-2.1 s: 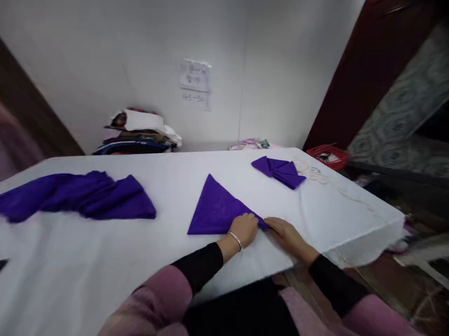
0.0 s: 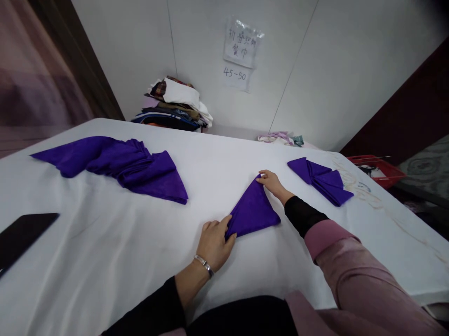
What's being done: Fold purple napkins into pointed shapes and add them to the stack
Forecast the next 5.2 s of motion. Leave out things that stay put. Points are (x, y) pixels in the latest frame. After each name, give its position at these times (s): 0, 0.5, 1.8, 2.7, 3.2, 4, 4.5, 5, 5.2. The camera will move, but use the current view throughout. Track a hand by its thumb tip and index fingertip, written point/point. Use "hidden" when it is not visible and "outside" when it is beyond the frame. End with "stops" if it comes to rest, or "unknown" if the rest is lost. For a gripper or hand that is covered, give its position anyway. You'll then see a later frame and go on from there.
left hand: (233, 233)/(232, 217) (226, 227)/(229, 216) (223, 224)/(224, 214) (210, 221)/(210, 227) (220, 237)/(217, 236) (218, 234)/(217, 243) (256, 219)/(253, 200) unknown

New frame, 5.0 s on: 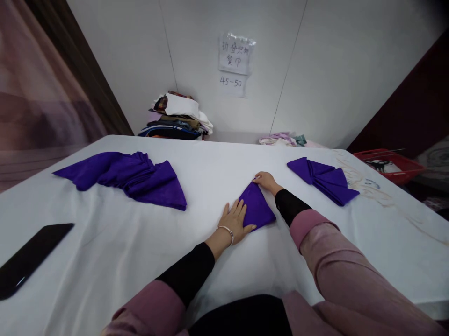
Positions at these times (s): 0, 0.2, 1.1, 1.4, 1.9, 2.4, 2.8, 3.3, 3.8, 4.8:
right hand: (253, 180)/(254, 178) (253, 180)/(254, 178) (248, 193)/(245, 192) (249, 192)/(247, 191) (252, 189)/(250, 190) (256, 188)/(253, 187) (256, 184)/(255, 184) (253, 183)/(253, 181) (257, 178)/(258, 174) (258, 180)/(257, 175)

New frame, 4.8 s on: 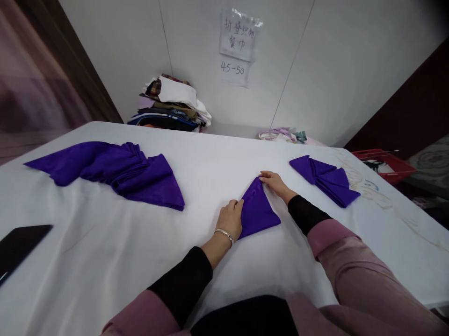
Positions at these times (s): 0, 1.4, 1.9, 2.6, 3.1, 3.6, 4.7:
left hand: (235, 215)/(243, 200) (236, 215)/(241, 202) (239, 216)/(248, 210) (239, 215)/(247, 209) (240, 215)/(247, 210) (241, 227)/(239, 212) (235, 218)/(233, 222)
right hand: (260, 178)/(259, 173) (257, 178)/(255, 180) (256, 177)/(253, 179) (245, 202)/(243, 188) (243, 194)/(246, 181) (244, 193)/(246, 181) (253, 193)/(245, 187)

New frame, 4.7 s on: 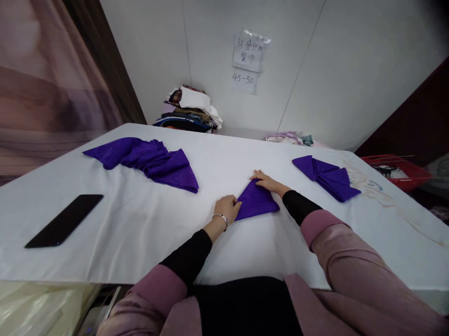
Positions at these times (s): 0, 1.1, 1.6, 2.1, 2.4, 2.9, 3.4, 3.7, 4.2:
right hand: (256, 185)/(249, 180) (253, 183)/(251, 184) (253, 181)/(253, 172) (259, 180)/(260, 170) (263, 175)/(261, 168) (261, 173)/(260, 171) (260, 171)/(261, 172) (260, 169)/(258, 170) (260, 173)/(257, 169)

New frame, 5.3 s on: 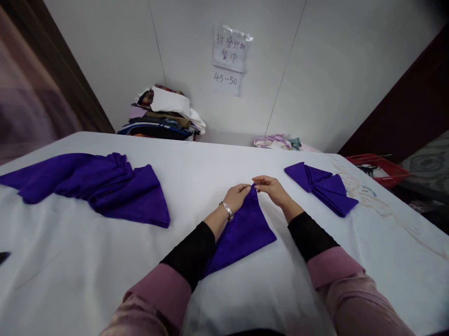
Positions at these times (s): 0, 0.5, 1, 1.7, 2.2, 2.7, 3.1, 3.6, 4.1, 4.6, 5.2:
purple triangular napkin: (243, 233) (245, 232) (245, 233) (246, 232) (246, 233) (246, 235) (245, 234) (247, 229) (247, 230) (247, 230) (251, 223)
left hand: (250, 187)/(254, 188) (249, 189)/(249, 191) (248, 188)/(249, 190) (253, 190)/(254, 191) (252, 195)/(253, 194) (246, 204)/(243, 200) (243, 208)/(239, 200) (227, 240)/(224, 223) (217, 256)/(214, 264) (227, 242)/(224, 237) (259, 233)/(250, 213)
right hand: (256, 187)/(253, 181) (253, 190)/(252, 183) (254, 189)/(255, 189) (255, 187)/(256, 187) (256, 186)/(256, 188) (252, 189)/(253, 192) stops

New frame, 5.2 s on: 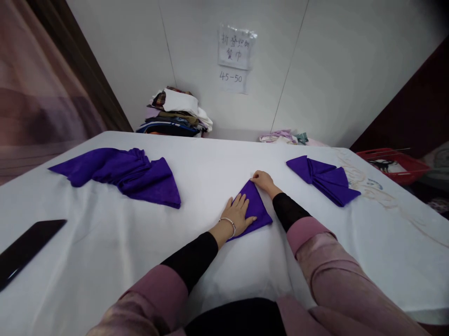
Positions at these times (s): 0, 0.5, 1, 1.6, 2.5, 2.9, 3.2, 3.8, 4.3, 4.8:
right hand: (251, 179)/(253, 179) (254, 174)/(253, 176) (238, 200)/(238, 188) (240, 181)/(240, 174) (251, 179)/(252, 181) (253, 177)/(252, 180) (251, 175)/(253, 181) (253, 178)/(253, 181) stops

